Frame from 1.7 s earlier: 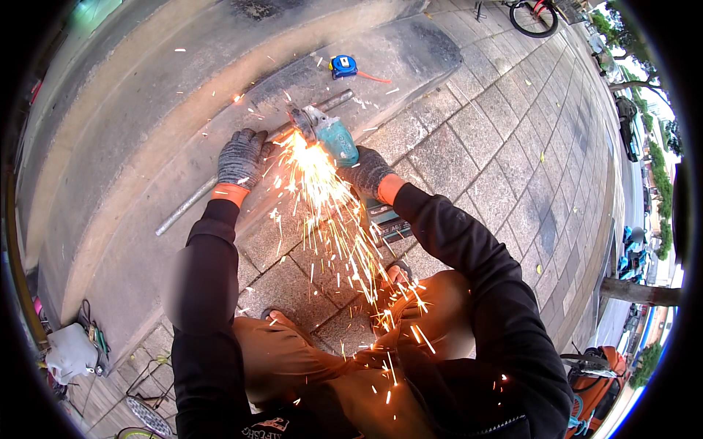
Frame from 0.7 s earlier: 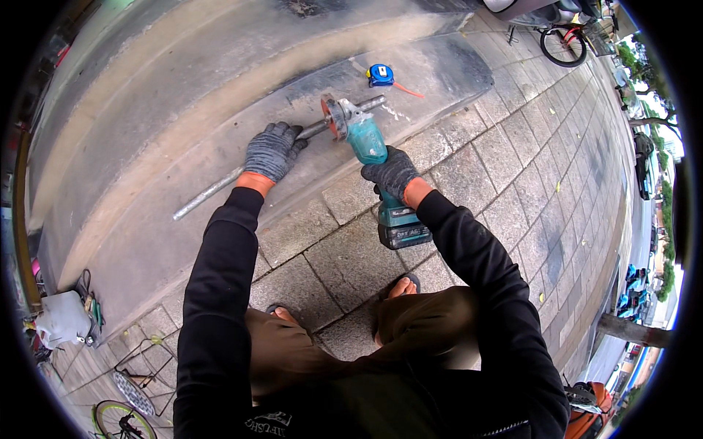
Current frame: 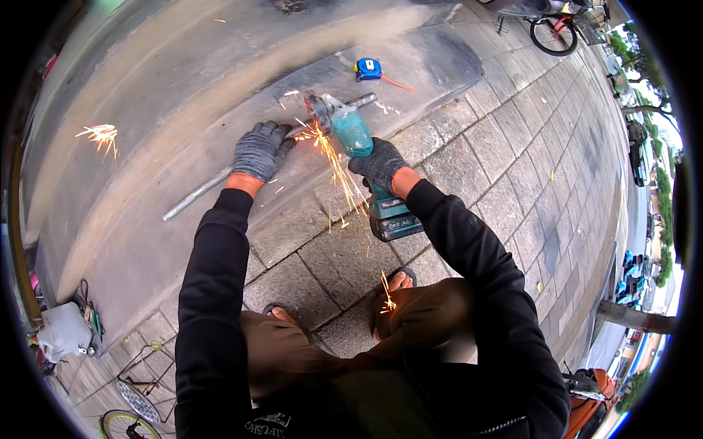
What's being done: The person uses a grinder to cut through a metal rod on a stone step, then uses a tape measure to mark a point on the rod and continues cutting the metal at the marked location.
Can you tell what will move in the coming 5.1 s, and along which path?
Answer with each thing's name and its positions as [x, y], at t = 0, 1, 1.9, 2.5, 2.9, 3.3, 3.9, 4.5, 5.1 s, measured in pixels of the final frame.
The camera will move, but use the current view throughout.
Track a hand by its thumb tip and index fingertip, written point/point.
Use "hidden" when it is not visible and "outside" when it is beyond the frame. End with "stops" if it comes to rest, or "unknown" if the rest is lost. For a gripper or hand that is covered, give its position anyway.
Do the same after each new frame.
teal cordless angle grinder: [356, 140] [357, 145] [359, 147] [354, 142] [357, 147] [365, 155] [361, 143] [358, 142] [350, 136]
right hand: [347, 164]/[356, 157] [347, 170]/[356, 163] [349, 173]/[357, 167] [344, 168]/[353, 161] [350, 172]/[359, 163] [356, 178]/[362, 170] [353, 167]/[359, 159] [349, 165]/[356, 158] [344, 161]/[351, 154]

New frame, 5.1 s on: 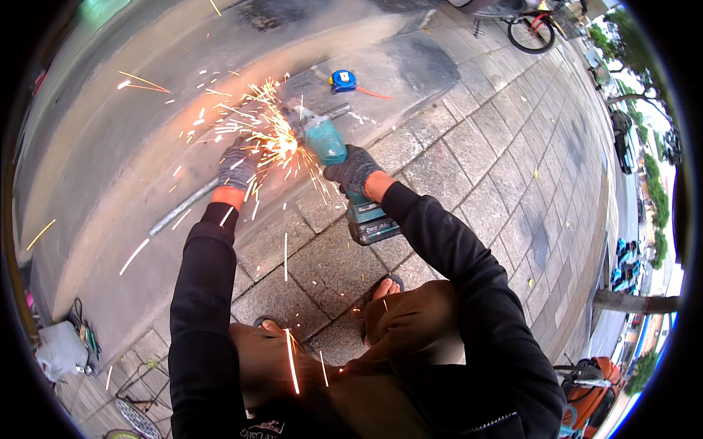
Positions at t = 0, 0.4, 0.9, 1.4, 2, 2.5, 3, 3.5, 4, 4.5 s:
teal cordless angle grinder: [330, 148] [332, 154] [337, 155] [331, 149] [335, 154] [344, 160] [341, 155] [339, 157] [337, 153] [340, 159]
right hand: [324, 174]/[332, 166] [327, 178]/[336, 168] [327, 182]/[335, 175] [323, 173]/[332, 165] [326, 181]/[335, 177] [335, 184]/[342, 176] [335, 179]/[340, 172] [333, 181]/[339, 173] [328, 177]/[337, 171] [333, 184]/[341, 174]

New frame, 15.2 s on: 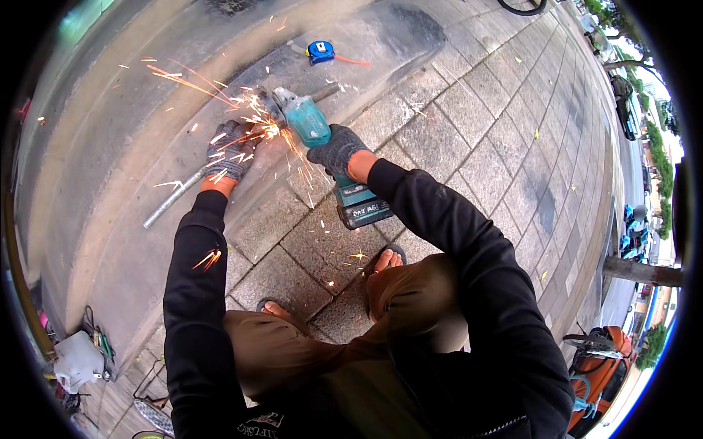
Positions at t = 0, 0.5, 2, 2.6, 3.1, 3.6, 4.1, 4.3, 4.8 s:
teal cordless angle grinder: [313, 128] [317, 138] [314, 130] [315, 131] [321, 135] [332, 134] [324, 133] stops
right hand: [306, 156]/[317, 146] [308, 164]/[321, 158] [310, 156]/[320, 146] [308, 159]/[320, 148] [312, 163]/[323, 149] [324, 158]/[331, 149] [317, 158]/[324, 150] stops

